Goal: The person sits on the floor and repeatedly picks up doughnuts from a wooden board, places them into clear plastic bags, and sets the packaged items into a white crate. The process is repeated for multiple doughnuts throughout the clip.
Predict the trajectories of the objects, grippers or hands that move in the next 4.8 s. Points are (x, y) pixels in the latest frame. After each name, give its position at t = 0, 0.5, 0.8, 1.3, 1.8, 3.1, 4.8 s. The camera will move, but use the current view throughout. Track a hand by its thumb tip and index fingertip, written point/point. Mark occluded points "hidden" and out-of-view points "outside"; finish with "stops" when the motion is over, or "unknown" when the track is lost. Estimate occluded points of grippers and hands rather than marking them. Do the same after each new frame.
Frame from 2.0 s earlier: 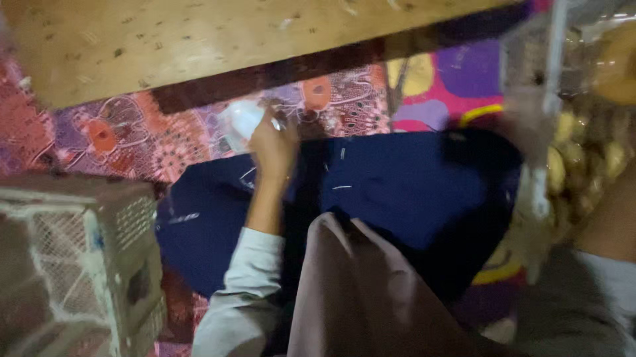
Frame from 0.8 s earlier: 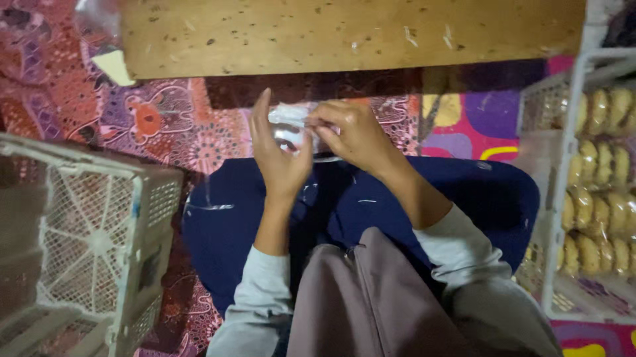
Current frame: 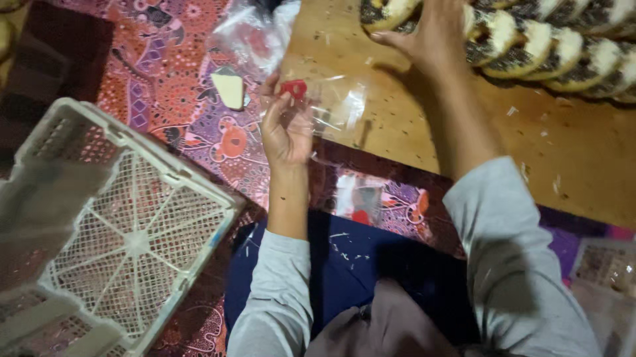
chocolate and cheese doughnut: (388, 13) (384, 141) (335, 136) (307, 248) (285, 299) (294, 284) hidden
clear bag with red logo: (318, 104) (288, 107) (330, 130) (307, 246) (288, 286) (294, 279) hidden
left hand: (286, 100)/(275, 85) (249, 107)/(270, 91) (299, 153)/(314, 114) (301, 277)/(296, 272) (259, 296)/(264, 288) (264, 305)/(269, 306) (352, 144)/(342, 131)
right hand: (376, 40)/(409, 5) (366, 165)/(390, 103) (323, 164)/(354, 116) (316, 276)/(309, 243) (281, 318)/(287, 311) (321, 278)/(317, 283) (365, 186)/(367, 168)

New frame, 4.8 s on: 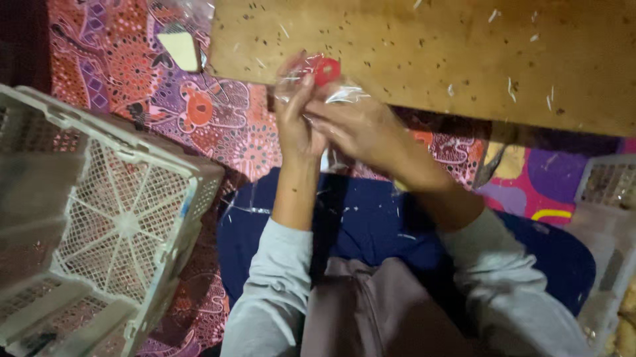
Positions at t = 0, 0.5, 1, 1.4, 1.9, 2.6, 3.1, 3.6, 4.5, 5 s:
chocolate and cheese doughnut: hidden (413, 170) (413, 170) (413, 170) (413, 170) (413, 170) (413, 170) (413, 170) (571, 220) outside
clear bag with red logo: hidden (413, 171) (413, 171) (413, 171) (413, 171) (413, 171) (413, 171) (413, 171) (569, 220) outside
chocolate and cheese doughnut: hidden outside (288, 78) (284, 194) (272, 278) (286, 277) (295, 276) (276, 248) (427, 183) outside
clear bag with red logo: (318, 81) (245, 55) (284, 74) (282, 194) (269, 271) (284, 271) (293, 270) (276, 248) (428, 186) outside
left hand: (303, 79)/(291, 66) (197, 56)/(221, 33) (261, 101)/(279, 58) (277, 219)/(276, 209) (251, 252)/(254, 242) (275, 262)/(278, 251) (219, 267)/(248, 244) (256, 269)/(262, 279) (424, 182)/(419, 166) (395, 158)/(378, 135)
right hand: (324, 127)/(323, 105) outside (296, 112)/(306, 48) (299, 207)/(293, 180) (266, 272)/(252, 261) (286, 241)/(268, 225) (301, 241)/(288, 234) (302, 238)/(313, 243) (462, 158)/(469, 156) outside

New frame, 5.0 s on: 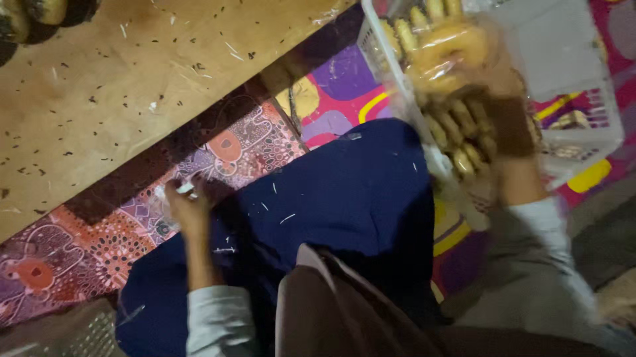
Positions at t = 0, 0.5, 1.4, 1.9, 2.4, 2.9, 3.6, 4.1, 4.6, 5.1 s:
chocolate and cheese doughnut: hidden hidden hidden outside outside outside outside outside outside (166, 346)
clear bag with red logo: hidden hidden (52, 205) outside outside outside outside outside (175, 348) (170, 343)
left hand: (209, 180)/(181, 175) (176, 217)/(173, 214) (62, 210)/(45, 213) outside outside outside outside outside outside outside

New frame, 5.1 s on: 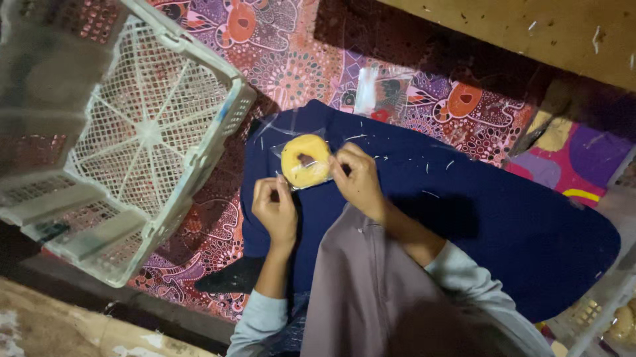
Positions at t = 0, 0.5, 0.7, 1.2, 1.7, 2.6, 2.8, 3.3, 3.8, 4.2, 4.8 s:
chocolate and cheese doughnut: (306, 161) (433, 115) (443, 108) stops
clear bag with red logo: (305, 162) (431, 117) (443, 110) stops
chocolate and cheese doughnut: hidden hidden hidden hidden outside outside outside (335, 55) (289, 176) (308, 165) (308, 153)
clear bag with red logo: hidden hidden (388, 84) (481, 4) outside outside outside (325, 51) (297, 161) (313, 155) (308, 148)
left hand: (281, 170)/(285, 180) (372, 91)/(372, 81) (385, 93)/(390, 84) (462, 64)/(476, 40) outside outside (406, 25)/outside (367, 130)/(347, 94) (271, 152)/(272, 143) (278, 159)/(283, 149) (275, 156)/(280, 160)
right hand: (330, 150)/(339, 157) (441, 100)/(456, 86) (407, 80)/(427, 64) (457, 37)/outside outside (404, 8)/outside (393, 21)/outside (347, 91)/(349, 36) (292, 174)/(286, 165) (326, 121)/(315, 96) (335, 132)/(334, 134)

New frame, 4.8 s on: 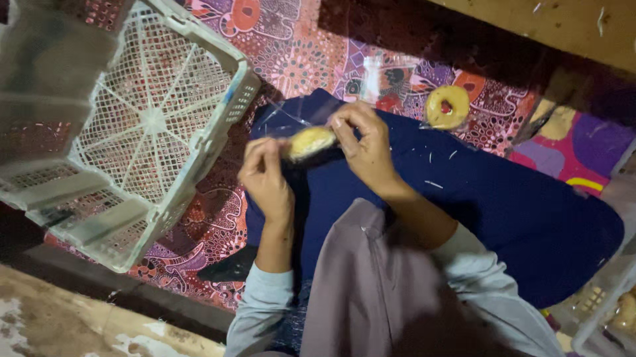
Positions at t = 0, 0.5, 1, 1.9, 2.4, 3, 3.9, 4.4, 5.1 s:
chocolate and cheese doughnut: (447, 107) (447, 107) (478, 119) (538, 142) hidden hidden hidden hidden hidden
clear bag with red logo: (446, 109) (446, 109) (477, 121) (538, 144) hidden hidden hidden hidden hidden
chocolate and cheese doughnut: (310, 145) (384, 129) (442, 106) (537, 140) hidden hidden hidden hidden hidden
clear bag with red logo: (310, 142) (384, 129) (443, 110) (534, 144) hidden hidden hidden hidden hidden
left hand: (277, 149)/(282, 154) (362, 136)/(358, 139) (433, 99)/(437, 102) (535, 125)/(537, 122) (360, 40)/(363, 37) outside outside (281, 5)/(269, 8) outside
right hand: (338, 126)/(336, 128) (396, 121)/(394, 116) (483, 108)/(472, 102) (558, 151)/(569, 127) (531, 151)/(545, 148) (460, 101)/(456, 108) (379, 57)/(378, 57) (319, 11)/outside (318, 17)/(345, 20)

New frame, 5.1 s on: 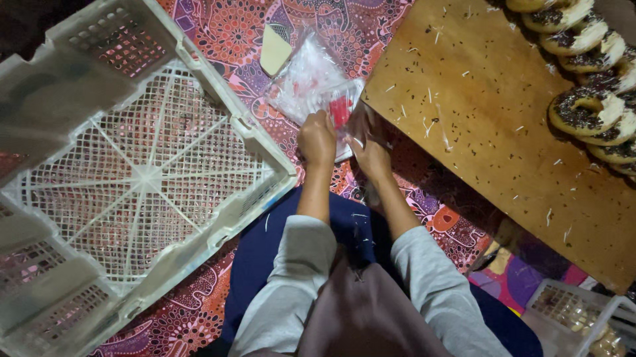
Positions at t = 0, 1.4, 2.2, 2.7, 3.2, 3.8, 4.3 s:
thick stack of plastic bags: (341, 116) (351, 135) (353, 95) (407, 17) hidden hidden hidden
thin stack of plastic bags: hidden hidden (318, 88) (319, 96) (344, 231) (344, 290) (315, 293)
left hand: (327, 114)/(326, 120) (338, 124)/(333, 115) (303, 113)/(298, 104) (300, 108)/(295, 103) (339, 285)/(353, 278) (314, 302)/(325, 283) (311, 285)/(305, 273)
right hand: (349, 139)/(366, 145) (359, 108)/(360, 112) (347, 129)/(357, 111) (356, 78)/(361, 58) (369, 221)/(350, 212) (368, 303)/(385, 260) (319, 301)/(328, 276)

